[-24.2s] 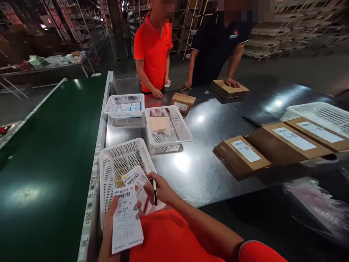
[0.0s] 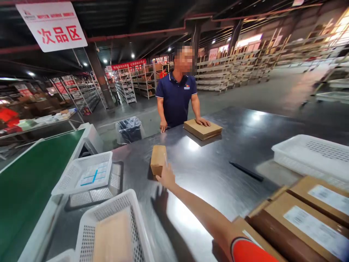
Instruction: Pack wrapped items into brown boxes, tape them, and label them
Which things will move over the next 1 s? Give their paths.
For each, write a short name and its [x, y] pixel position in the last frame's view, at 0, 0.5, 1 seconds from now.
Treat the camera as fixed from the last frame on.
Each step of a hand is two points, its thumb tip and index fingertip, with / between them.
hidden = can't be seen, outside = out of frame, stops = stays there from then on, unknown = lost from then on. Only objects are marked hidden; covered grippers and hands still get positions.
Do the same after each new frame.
small brown box with white label: [159, 160] [162, 162] outside
right hand: [157, 176]/[164, 165] [160, 161]/[167, 155] outside/[223, 236]

